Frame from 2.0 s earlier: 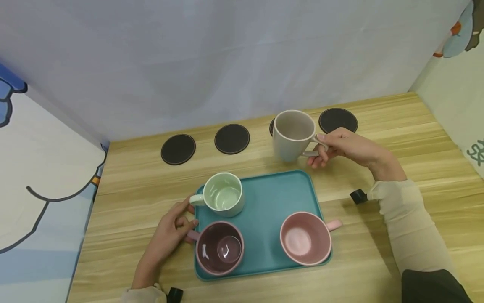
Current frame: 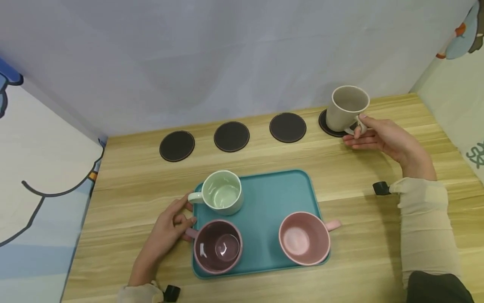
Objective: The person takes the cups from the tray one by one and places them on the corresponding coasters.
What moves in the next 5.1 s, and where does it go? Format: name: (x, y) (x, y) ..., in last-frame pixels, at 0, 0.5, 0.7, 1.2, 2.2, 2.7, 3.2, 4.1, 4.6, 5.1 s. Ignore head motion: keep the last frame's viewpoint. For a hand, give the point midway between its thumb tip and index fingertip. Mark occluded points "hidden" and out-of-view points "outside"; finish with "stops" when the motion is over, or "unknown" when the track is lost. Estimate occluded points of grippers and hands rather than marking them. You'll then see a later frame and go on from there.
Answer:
pink mug: (304, 238) (304, 238) (304, 238) (304, 238) (304, 238) (305, 238) (304, 238) (304, 237) (300, 223) (295, 186)
right hand: (348, 129) (353, 127) (359, 130) (343, 143) (320, 198) (321, 217) (324, 222) (326, 225) (322, 218) (317, 195)

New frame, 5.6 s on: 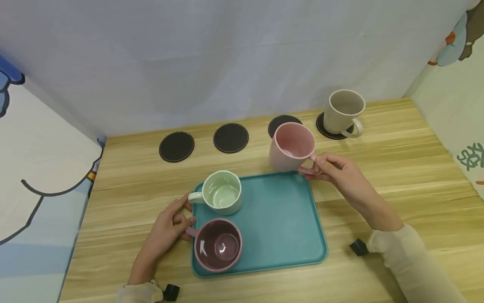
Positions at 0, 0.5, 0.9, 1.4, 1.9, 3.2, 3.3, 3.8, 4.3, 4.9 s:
pink mug: (292, 146) (295, 118) (292, 116) stops
left hand: (195, 202) (195, 202) (195, 202) (195, 202) (195, 202) (194, 201) (193, 202) (186, 193) (198, 192) (197, 203)
right hand: (308, 166) (298, 140) (292, 133) (291, 132) (302, 135) (297, 172) stops

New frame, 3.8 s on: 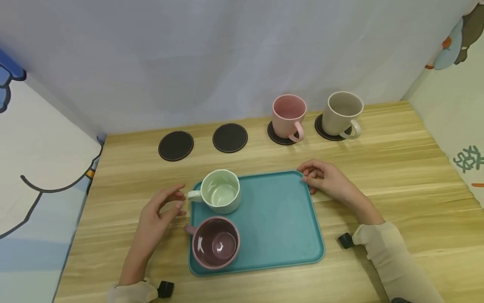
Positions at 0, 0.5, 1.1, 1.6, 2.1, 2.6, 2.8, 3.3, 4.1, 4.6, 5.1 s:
light green mug: (221, 191) (220, 191) (222, 193) (225, 193) (227, 150) (220, 134) (218, 128) (229, 123) (224, 126) stops
left hand: (185, 192) (196, 191) (196, 201) (196, 200) (206, 169) (220, 153) (221, 148) (229, 141) (229, 141) (229, 144) (228, 145)

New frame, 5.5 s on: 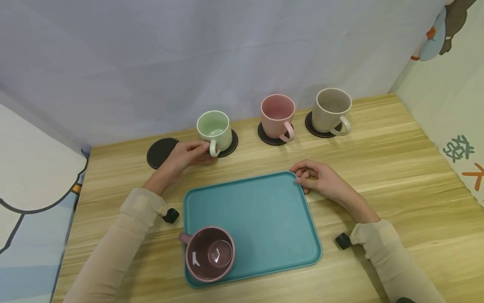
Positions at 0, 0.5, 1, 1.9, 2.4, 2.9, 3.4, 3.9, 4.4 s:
dark purple mug: (210, 253) (210, 253) (210, 253) (211, 253) (211, 253) (211, 253) (208, 253) (204, 221) (197, 183)
left hand: (212, 147) (206, 170) (201, 197) (194, 231) (186, 239) (184, 239) (181, 240) (178, 220) (176, 204)

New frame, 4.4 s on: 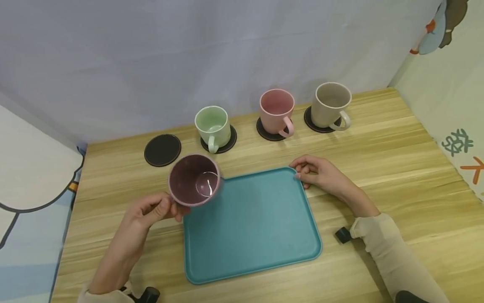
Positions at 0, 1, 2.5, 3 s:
dark purple mug: (196, 180) (149, 136) stops
left hand: (175, 202) (154, 160) (155, 159) (157, 156)

